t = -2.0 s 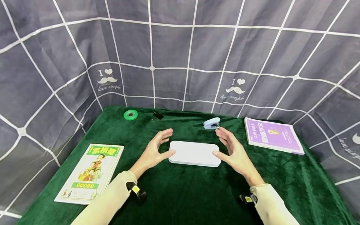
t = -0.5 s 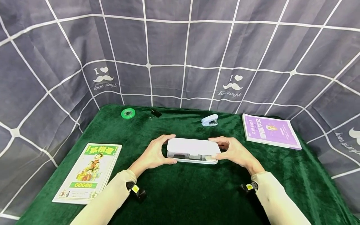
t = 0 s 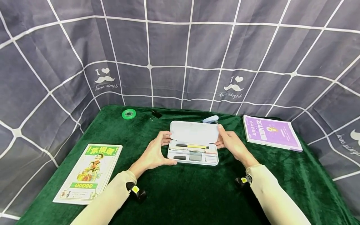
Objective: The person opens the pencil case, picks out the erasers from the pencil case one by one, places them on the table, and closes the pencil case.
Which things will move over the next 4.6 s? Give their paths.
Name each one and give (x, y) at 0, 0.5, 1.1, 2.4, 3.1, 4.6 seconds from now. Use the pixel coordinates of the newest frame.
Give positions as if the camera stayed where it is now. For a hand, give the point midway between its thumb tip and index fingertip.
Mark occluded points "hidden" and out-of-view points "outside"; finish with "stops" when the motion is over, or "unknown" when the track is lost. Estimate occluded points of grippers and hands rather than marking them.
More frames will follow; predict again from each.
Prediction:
salmon pink eraser: (211, 153) (211, 153) (210, 152) (245, 152) stops
right hand: (218, 134) (222, 134) (210, 153) (246, 154) (240, 145) (212, 149)

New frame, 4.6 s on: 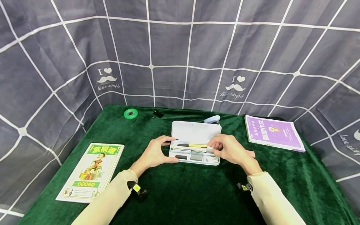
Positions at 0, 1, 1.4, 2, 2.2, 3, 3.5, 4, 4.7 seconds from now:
white eraser: (211, 149) (251, 155) (250, 161) stops
cream white eraser: (212, 159) (212, 159) (212, 159) (212, 159) (212, 159) (210, 158) (219, 148) (231, 148) (229, 151)
right hand: (213, 149) (251, 156) (251, 162) (249, 160) (242, 154) (211, 161) (219, 150) (230, 149) (228, 147)

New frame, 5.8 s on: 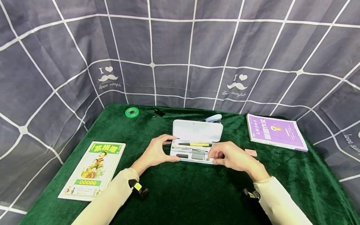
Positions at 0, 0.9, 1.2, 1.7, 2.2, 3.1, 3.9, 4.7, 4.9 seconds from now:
cream white eraser: (212, 159) (232, 154) (233, 159) stops
blue-grey eraser: (198, 154) (198, 154) (198, 154) (198, 154) (198, 154) (197, 155) (242, 146) (255, 172) (257, 172)
right hand: (213, 162) (233, 155) (232, 161) (229, 153) (208, 145) (197, 156) (243, 148) (255, 175) (252, 167)

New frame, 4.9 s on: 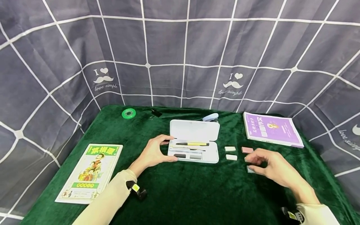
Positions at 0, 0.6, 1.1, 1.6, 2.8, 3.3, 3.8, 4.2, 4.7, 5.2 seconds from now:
grey eraser: (195, 157) (195, 157) (194, 156) (200, 152) (255, 179) (256, 183) stops
black eraser: (179, 156) (179, 156) (179, 156) (179, 156) (179, 156) (179, 156) (179, 156) (179, 156) (178, 156) (187, 149)
right hand: (249, 165) (207, 146) (194, 158) (202, 152) (256, 181) (253, 181) (218, 151) (188, 148) (179, 157) (189, 149)

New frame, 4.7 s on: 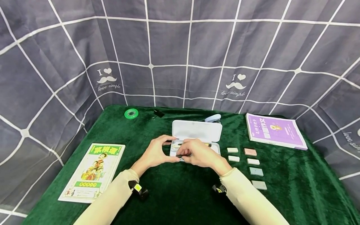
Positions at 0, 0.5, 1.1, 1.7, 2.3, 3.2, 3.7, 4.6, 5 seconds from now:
black eraser: (181, 156) (189, 150) (229, 152) (236, 166) stops
mauve pink eraser: hidden hidden (181, 156) (181, 156) (181, 156) (182, 155) (182, 154) (238, 162) (239, 178)
right hand: (181, 158) (191, 149) (231, 153) (237, 168) (229, 159) (180, 152) (182, 154) (238, 163) (241, 181)

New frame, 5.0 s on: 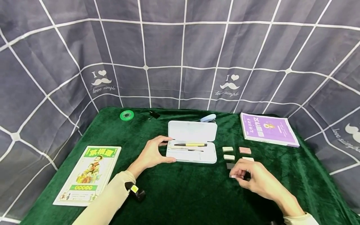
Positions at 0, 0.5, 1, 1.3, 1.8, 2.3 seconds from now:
right hand: (236, 179) (234, 182) (221, 140) (214, 131) (210, 143) (206, 150)

